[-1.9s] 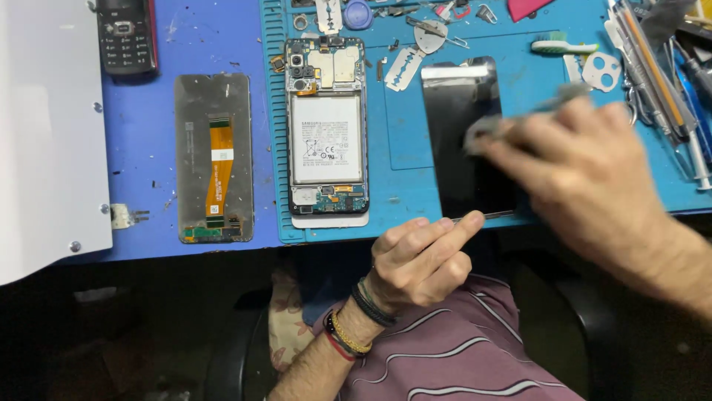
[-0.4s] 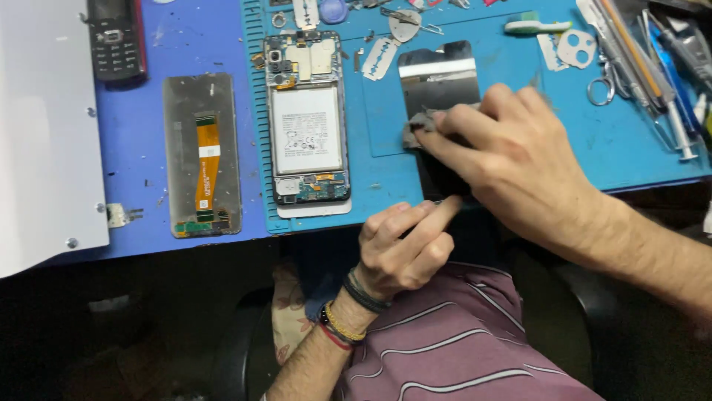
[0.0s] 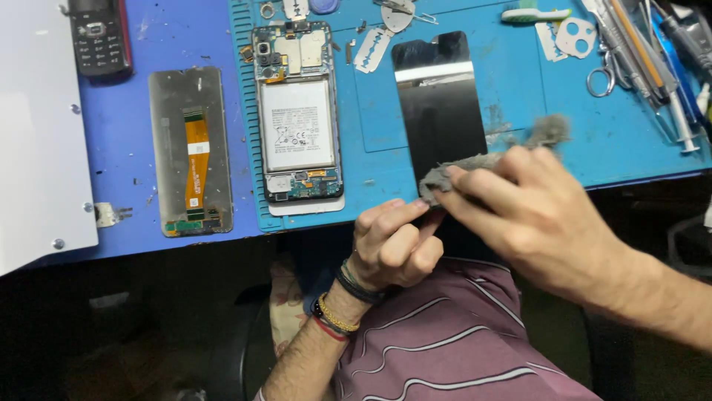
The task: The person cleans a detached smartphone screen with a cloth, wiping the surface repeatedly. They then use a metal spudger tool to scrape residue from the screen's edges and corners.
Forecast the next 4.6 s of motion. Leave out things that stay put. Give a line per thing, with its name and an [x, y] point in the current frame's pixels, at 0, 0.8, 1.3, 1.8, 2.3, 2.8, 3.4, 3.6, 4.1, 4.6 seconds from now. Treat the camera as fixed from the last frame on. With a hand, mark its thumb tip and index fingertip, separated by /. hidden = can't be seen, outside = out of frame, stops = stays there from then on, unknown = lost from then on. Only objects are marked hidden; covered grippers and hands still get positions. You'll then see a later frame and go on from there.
grey cleaning cloth: [478, 167] [477, 108] [479, 104] [610, 31] [575, 48] [582, 51] [613, 49] stops
silver-backed phone screen with black flex cable: [442, 115] [442, 116] [441, 121] [438, 112] [435, 74] [438, 124] [460, 100] [473, 101] [446, 109] outside
left hand: [434, 212]/[436, 237] [433, 208]/[447, 223] [434, 212]/[441, 235] [502, 171]/[444, 80] [457, 147]/[424, 66] [389, 146]/[360, 71] [414, 146]/[444, 141] [426, 152]/[402, 74] [436, 220]/[412, 103] outside/[5, 314]
right hand: [464, 206]/[440, 178] [509, 128]/[471, 102] [499, 130]/[476, 93] [632, 58]/[612, 10] [563, 82]/[570, 38] [572, 79]/[575, 50] [562, 121]/[627, 19] [512, 111]/[506, 67] [489, 116]/[477, 83] [447, 50]/[435, 41]

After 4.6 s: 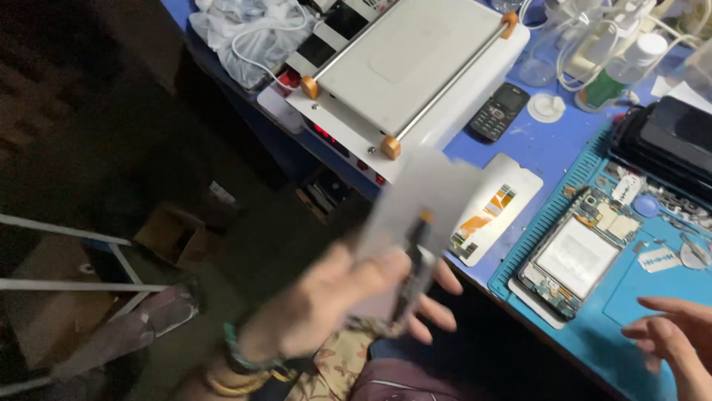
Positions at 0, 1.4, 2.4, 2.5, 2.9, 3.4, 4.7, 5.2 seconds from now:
grey cleaning cloth: outside outside outside outside [621, 290] [603, 284] outside outside
cracked phone screen with orange flex cable: [494, 209] [494, 209] [494, 209] [494, 209] [494, 209] [494, 209] [515, 206] [529, 182]
right hand: [661, 317]/[648, 302] outside outside outside [647, 318]/[634, 295] [651, 309]/[625, 287] outside outside

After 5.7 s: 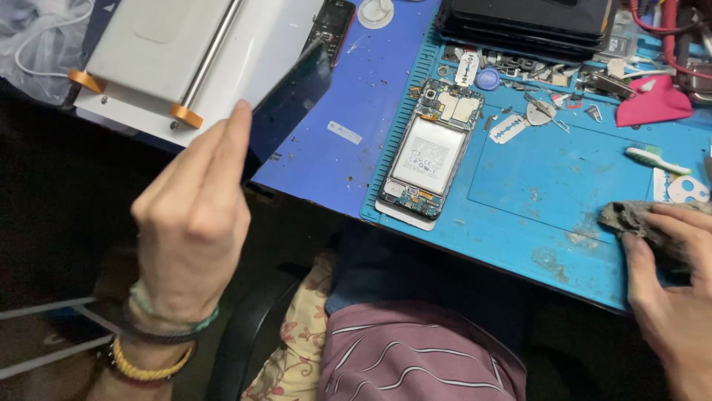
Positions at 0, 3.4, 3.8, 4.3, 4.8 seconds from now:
grey cleaning cloth: [645, 225] [701, 235] stops
cracked phone screen with orange flex cable: [285, 109] [644, 308] [624, 313] [604, 294] [596, 283]
left hand: [228, 148]/[244, 106] [142, 247]/[136, 205] [205, 255]/[169, 209] [213, 235]/[213, 230] [276, 286]/[298, 274]
right hand: [631, 238]/[653, 218] outside [690, 286]/[704, 262] [681, 263]/[689, 222] [668, 255]/[678, 211]

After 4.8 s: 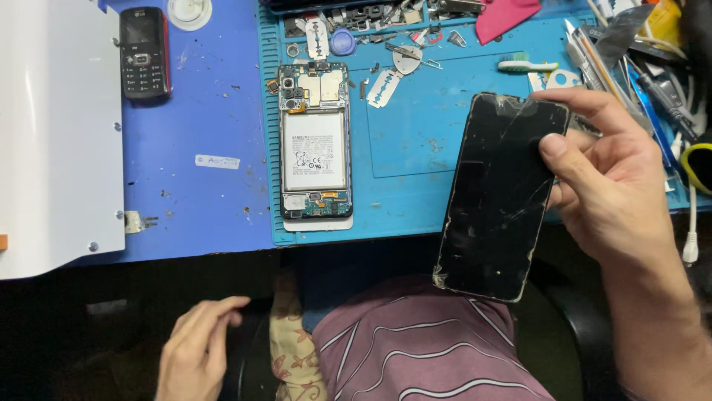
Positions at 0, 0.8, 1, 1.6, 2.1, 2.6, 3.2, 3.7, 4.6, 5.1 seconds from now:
cracked phone screen with orange flex cable: [501, 197] [475, 235] [458, 209] [441, 126] [434, 126] [419, 115] [413, 114] [419, 119] [429, 120] [432, 125]
metal spudger: hidden hidden hidden hidden [645, 161] [610, 169] [599, 166] [600, 169] [597, 181] [597, 176]
left hand: [226, 324]/[243, 301] [467, 262]/[501, 211] [447, 212]/[481, 158] [376, 104]/[487, 104] [372, 103]/[476, 101] [353, 110]/[460, 88] [355, 108]/[455, 87] [359, 107]/[454, 94] [365, 102]/[464, 100] [377, 100]/[466, 103]
right hand: [549, 146]/[546, 97] [563, 182]/[553, 126] [648, 92]/[666, 62] [629, 72]/[645, 71] [627, 166]/[687, 128] [593, 173]/[608, 159] [577, 169]/[595, 158] [572, 172]/[586, 164] [561, 193]/[585, 179] [560, 181]/[585, 172]

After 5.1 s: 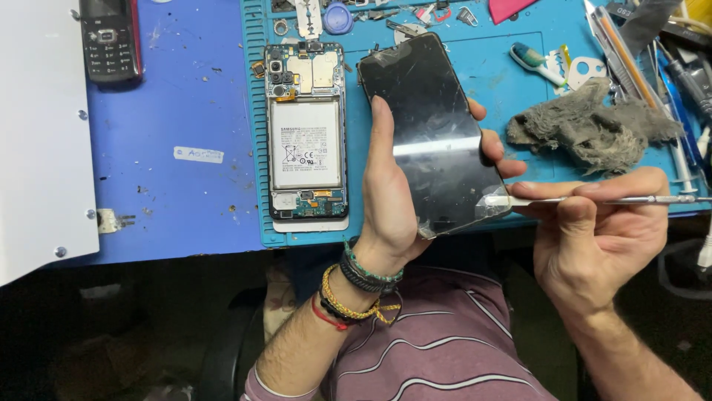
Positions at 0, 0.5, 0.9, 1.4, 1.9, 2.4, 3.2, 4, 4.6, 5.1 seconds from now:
cracked phone screen with orange flex cable: [434, 136] [442, 137] [452, 142] [450, 149] [458, 145] [449, 136] [449, 137] [439, 140] stops
metal spudger: [617, 200] [622, 192] [627, 211] [637, 240] [643, 222] [630, 228] [614, 244] [597, 273] [576, 293] [550, 298]
left hand: [369, 101]/[475, 113] [385, 99]/[492, 121] [402, 95]/[503, 128] [384, 104]/[492, 124] [384, 97]/[501, 114] [376, 88]/[494, 109] [367, 97]/[491, 115] [364, 110]/[480, 111] [356, 118]/[470, 108] [355, 128]/[467, 108]
right hand: [576, 205]/[601, 192] [579, 191]/[600, 182] [576, 200]/[603, 195] [577, 213]/[613, 212] [607, 216]/[616, 194] [581, 224]/[599, 211] [548, 239]/[581, 234] [530, 251]/[569, 250] [512, 257]/[547, 264] [499, 248]/[537, 272]

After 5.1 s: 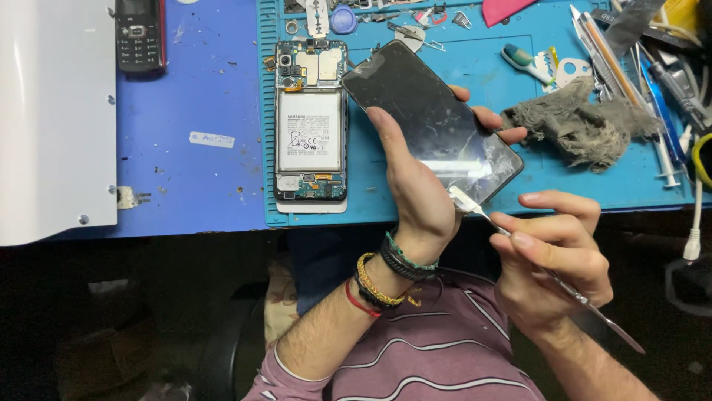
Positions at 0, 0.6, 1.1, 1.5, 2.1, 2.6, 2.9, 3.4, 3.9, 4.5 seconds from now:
cracked phone screen with orange flex cable: [434, 128] [429, 121] [427, 130] [424, 138] [427, 141] [430, 135] [429, 127] [428, 131] [421, 130] [423, 127]
metal spudger: [545, 270] [559, 243] [573, 215] [574, 203] [587, 176] [588, 175] [586, 179] [555, 177] [539, 201] [537, 221]
left hand: [364, 116]/[461, 96] [378, 129]/[447, 85] [434, 128]/[425, 76] [396, 109]/[418, 65] [378, 102]/[424, 59] [385, 86]/[438, 52] [383, 83]/[438, 53] [388, 92]/[428, 59] [399, 98]/[416, 61] [435, 95]/[419, 65]
right hand: [496, 227]/[530, 243] [515, 198]/[545, 215] [514, 178]/[546, 188] [519, 189]/[544, 183] [572, 178]/[578, 173] [560, 173]/[606, 175] [565, 170]/[607, 171] [530, 172]/[562, 174] [520, 197]/[554, 203] [520, 223]/[552, 226]

